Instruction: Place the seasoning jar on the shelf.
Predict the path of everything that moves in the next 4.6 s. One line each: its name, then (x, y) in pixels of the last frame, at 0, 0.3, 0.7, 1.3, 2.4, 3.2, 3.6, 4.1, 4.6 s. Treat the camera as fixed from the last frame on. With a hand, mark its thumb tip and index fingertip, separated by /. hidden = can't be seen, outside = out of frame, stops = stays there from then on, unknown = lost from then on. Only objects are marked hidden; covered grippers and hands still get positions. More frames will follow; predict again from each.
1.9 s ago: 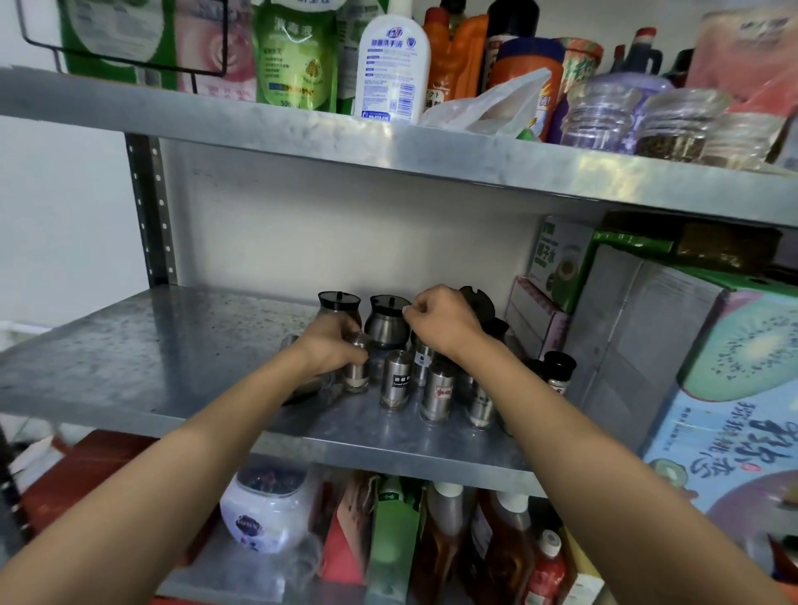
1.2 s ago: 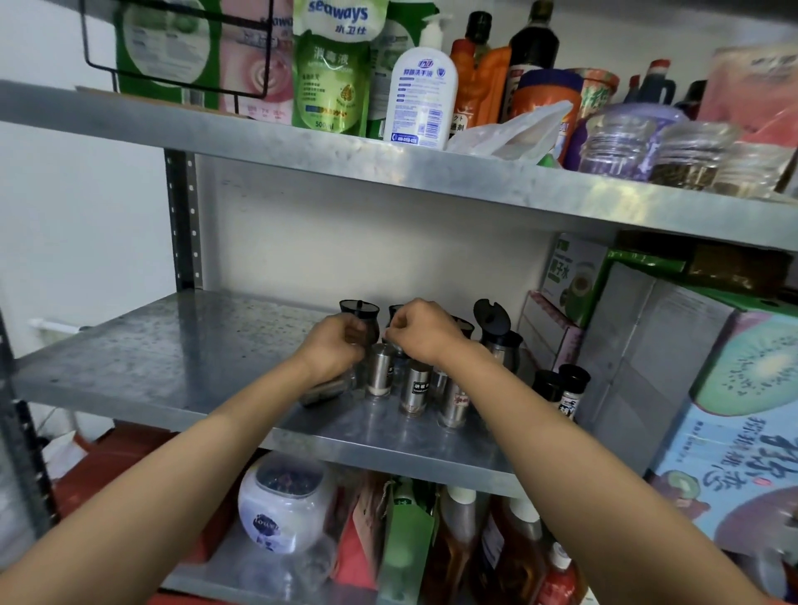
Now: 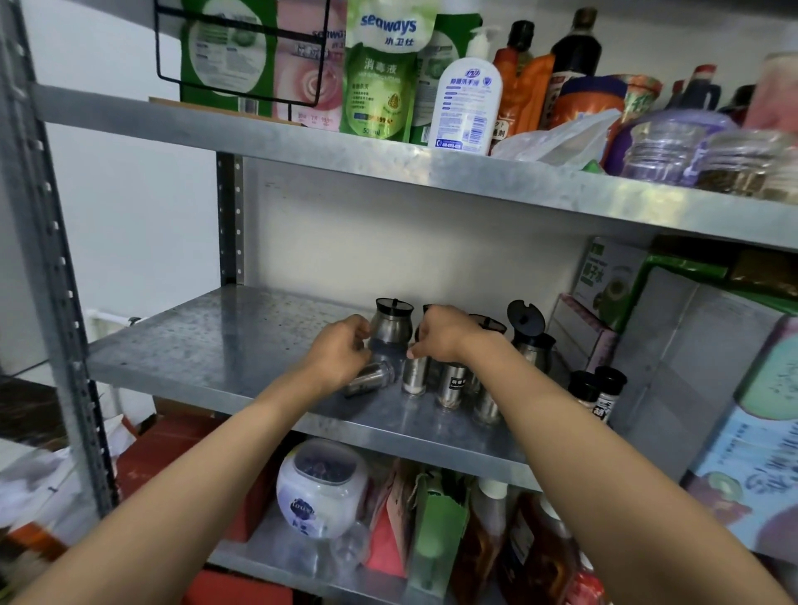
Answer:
left hand: (362, 350)/(370, 334) (360, 356)/(369, 340) (357, 363)/(363, 354) (359, 382)/(351, 367) (361, 357)/(398, 346) (333, 349)/(348, 337) (322, 354)/(340, 342) (321, 343)/(339, 344) (336, 360)/(351, 352)
right hand: (408, 355)/(424, 348) (416, 356)/(416, 347) (408, 355)/(420, 350) (421, 356)/(421, 353) (428, 324)/(424, 328) (394, 358)/(374, 347) (379, 359)/(381, 350) (383, 332)/(390, 338) (374, 357)/(381, 348)

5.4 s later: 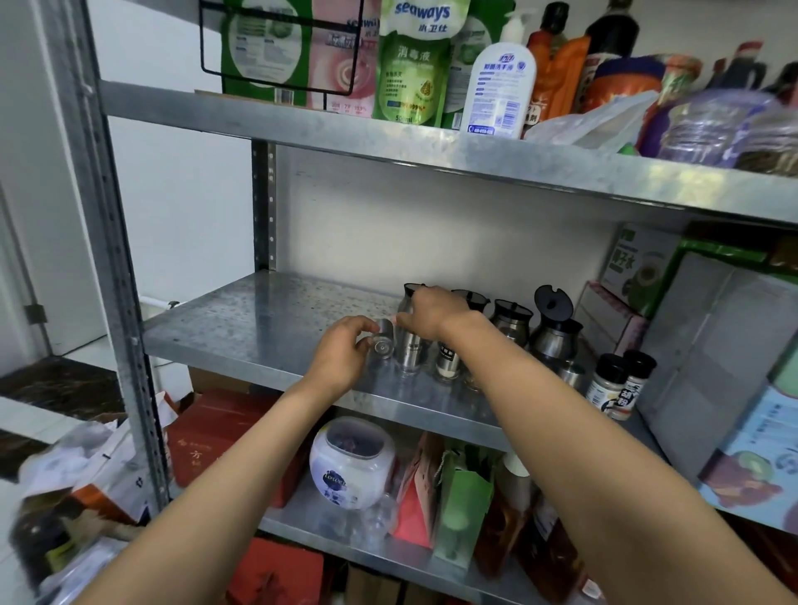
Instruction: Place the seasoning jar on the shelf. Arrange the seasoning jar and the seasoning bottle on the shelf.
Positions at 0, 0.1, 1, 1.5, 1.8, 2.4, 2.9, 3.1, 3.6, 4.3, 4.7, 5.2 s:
steel shaker with white sticker: (384, 338) (384, 338) (384, 339) (374, 336) (373, 343) (375, 343) (374, 346) (374, 347) (372, 350) (376, 340) stops
left hand: (368, 338)/(375, 331) (366, 337)/(372, 330) (396, 321)/(371, 331) (382, 349)/(362, 320) (382, 361)/(361, 334) (374, 366)/(345, 324) (359, 374)/(339, 340) (359, 373)/(339, 346) (361, 373)/(340, 351) (340, 340)/(332, 314) (383, 302)/(380, 266) (498, 295)/(507, 265)
right hand: (393, 316)/(416, 317) (398, 304)/(422, 313) (431, 263)/(445, 289) (429, 267)/(440, 295) (420, 274)/(431, 303) (378, 309)/(381, 314) (369, 337)/(385, 328) (377, 335)/(385, 328) (363, 334)/(378, 328) (384, 307)/(385, 309) (456, 304)/(452, 311) (580, 302)/(573, 311)

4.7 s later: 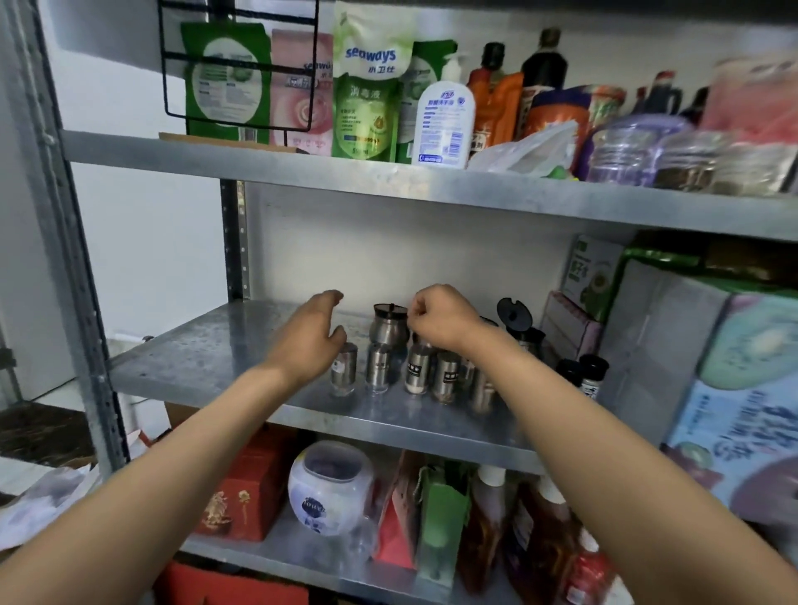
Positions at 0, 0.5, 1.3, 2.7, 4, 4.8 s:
left hand: (343, 325)/(339, 290) (452, 311)/(459, 282) (508, 322)/(527, 319) (498, 328)/(516, 327) (460, 304)/(474, 302) (454, 314)/(473, 317)
right hand: (414, 322)/(410, 328) (528, 312)/(524, 321) (577, 301)/(572, 294) (535, 331)/(528, 333) (512, 314)/(502, 303) (492, 322)/(476, 319)

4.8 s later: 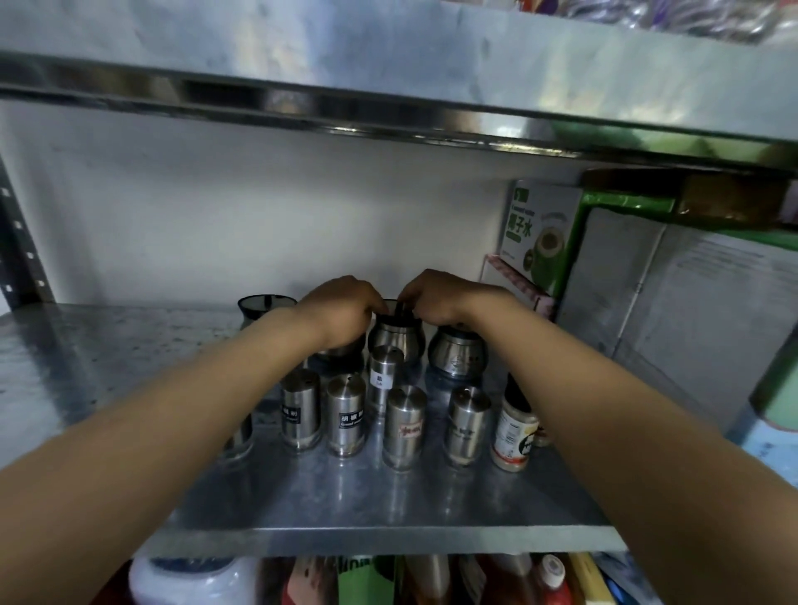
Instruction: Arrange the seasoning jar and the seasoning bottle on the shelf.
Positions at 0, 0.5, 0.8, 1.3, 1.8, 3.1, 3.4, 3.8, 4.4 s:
round steel seasoning jar with black flip lid: (338, 353) (338, 353) (338, 353) (307, 331) (301, 331) (315, 334) (319, 333) stops
left hand: (361, 305)/(390, 304) (354, 309)/(384, 302) (330, 295)/(351, 299) (304, 297)/(312, 304) (266, 289)/(276, 295) (292, 303)/(325, 300) (294, 305)/(321, 308) (283, 303)/(312, 293) (271, 311)/(313, 297)
right hand: (416, 309)/(396, 306) (412, 313)/(397, 307) (412, 301)/(391, 291) (335, 298)/(346, 303) (327, 286)/(342, 289) (340, 299)/(330, 301) (336, 302)/(332, 300) (327, 308)/(336, 307) (324, 311)/(340, 309)

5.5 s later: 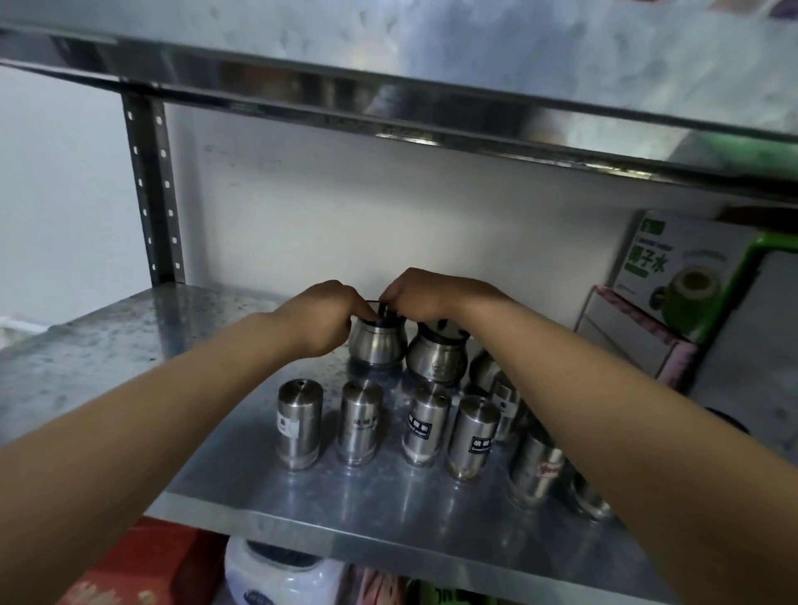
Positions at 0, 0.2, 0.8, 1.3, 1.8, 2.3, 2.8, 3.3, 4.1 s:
black-capped black pepper bottle: (663, 507) (663, 507) (663, 507) (663, 507) (663, 507) (663, 507) (663, 507) (682, 489) (673, 488)
black-capped white pepper bottle: hidden hidden hidden hidden (781, 530) (781, 530) (734, 494) (712, 485) (707, 478)
left hand: (334, 313)/(376, 307) (321, 306)/(364, 298) (316, 310)/(354, 293) (334, 294)/(365, 264) (414, 303)/(451, 258) (560, 367)/(596, 317) (702, 447)/(685, 398) (710, 461)/(686, 437) (653, 421)/(643, 386)
right hand: (401, 302)/(384, 308) (391, 309)/(382, 309) (400, 312)/(397, 325) (408, 310)/(394, 310) (572, 338)/(530, 299) (781, 399)/(704, 330) (742, 425)/(706, 360) (718, 423)/(703, 395) (730, 421)/(712, 389)

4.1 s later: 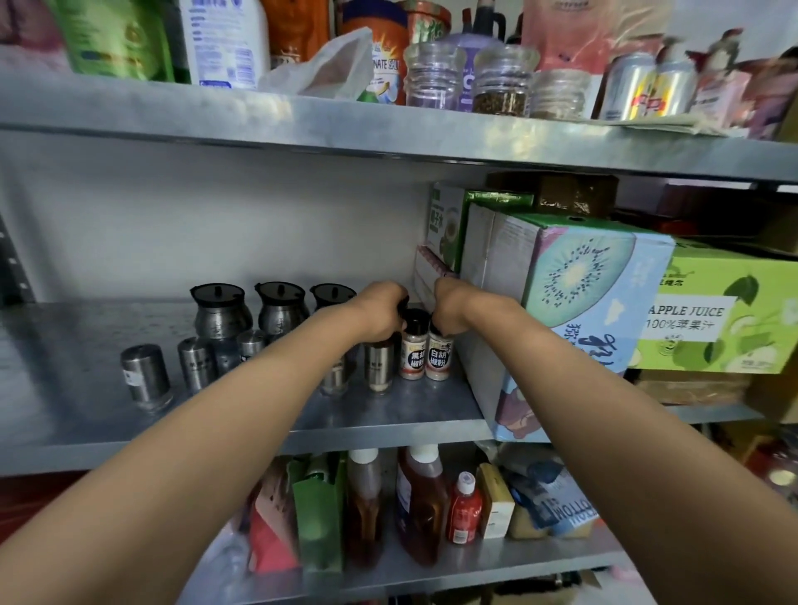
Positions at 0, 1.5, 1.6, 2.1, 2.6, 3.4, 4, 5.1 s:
steel shaker with black label: (252, 346) (252, 346) (252, 346) (252, 346) (252, 346) (252, 346) (252, 346) (262, 358)
steel shaker with black label: hidden hidden hidden hidden (290, 364) (299, 353) (303, 349) (302, 357)
steel shaker with small white label: hidden hidden hidden hidden (318, 335) (330, 351) stops
steel shaker with red lettering: (334, 375) (358, 357) (358, 356) (361, 348) (359, 356) stops
black-capped white pepper bottle: (439, 351) (446, 323) stops
left hand: (402, 322)/(403, 304) (345, 337)/(358, 334) (345, 335)/(360, 330) (347, 335)/(355, 332) (290, 349)/(295, 336) (294, 337)/(300, 332) (283, 330)/(288, 310) (218, 342)/(213, 345)
right hand: (442, 312)/(442, 296) (376, 342)/(374, 319) (378, 338)/(374, 318) (379, 337)/(380, 314) (318, 321)/(317, 313) (329, 339)/(326, 322) (316, 347)/(318, 319) (259, 348)/(249, 329)

